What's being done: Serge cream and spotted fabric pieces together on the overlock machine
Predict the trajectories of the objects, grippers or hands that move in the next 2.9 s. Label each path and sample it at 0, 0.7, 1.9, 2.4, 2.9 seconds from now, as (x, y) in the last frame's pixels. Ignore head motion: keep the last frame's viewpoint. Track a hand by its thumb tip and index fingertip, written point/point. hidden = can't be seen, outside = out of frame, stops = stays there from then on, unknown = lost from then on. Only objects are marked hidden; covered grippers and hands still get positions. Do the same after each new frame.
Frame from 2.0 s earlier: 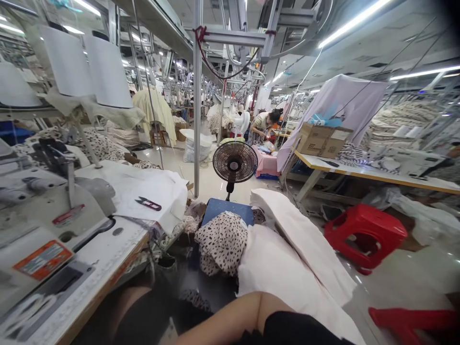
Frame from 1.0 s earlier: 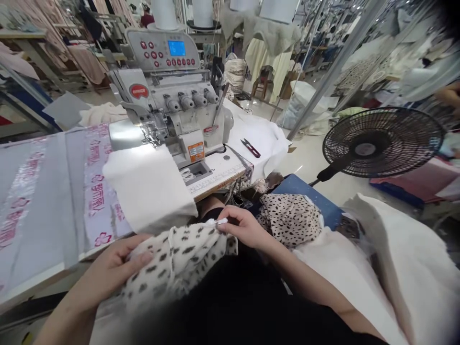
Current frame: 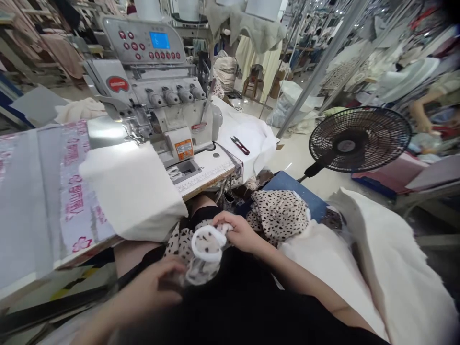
spotted fabric piece with white ears: (195, 251) (202, 233) (211, 235) stops
left hand: (174, 296)/(185, 269) (188, 251)/(193, 253) (192, 245)/(191, 240) (189, 244)/(187, 234) (203, 251)/(202, 243)
right hand: (227, 233)/(212, 228) (243, 217)/(245, 222) (245, 229)/(242, 229) (247, 233)/(246, 231) (215, 258)/(213, 231)

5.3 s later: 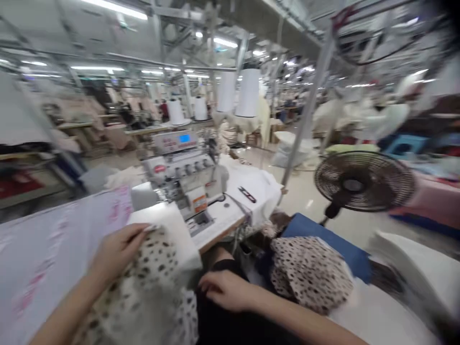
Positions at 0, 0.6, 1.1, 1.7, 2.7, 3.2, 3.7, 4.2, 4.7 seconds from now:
cream fabric piece: (172, 230) hidden hidden hidden (138, 212) (137, 213) (137, 212) (135, 212) (133, 213)
spotted fabric piece with white ears: (147, 292) (155, 277) (157, 262) (158, 255) (169, 248) (173, 251) (175, 249) (175, 249) (173, 252)
left hand: (152, 230)/(150, 228) (159, 208)/(159, 212) (158, 214)/(157, 220) (159, 213)/(156, 219) (161, 219)/(169, 209) (170, 222)/(171, 208) (169, 223)/(173, 208) (167, 227)/(172, 211) (168, 223)/(172, 205)
right hand: (210, 296)/(198, 289) (188, 262)/(197, 263) (175, 286)/(188, 288) (175, 279)/(185, 283) (175, 273)/(185, 275) (178, 271)/(185, 276) (185, 245)/(182, 243) (176, 215)/(167, 208) (182, 212)/(178, 209)

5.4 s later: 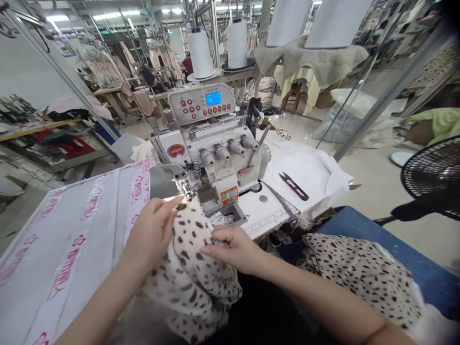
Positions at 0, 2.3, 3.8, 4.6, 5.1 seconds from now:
cream fabric piece: hidden (224, 333) (208, 323) (215, 342) (214, 325)
spotted fabric piece with white ears: (193, 268) (142, 325) outside outside outside
right hand: (202, 251)/(230, 248) outside/(181, 331) outside outside outside

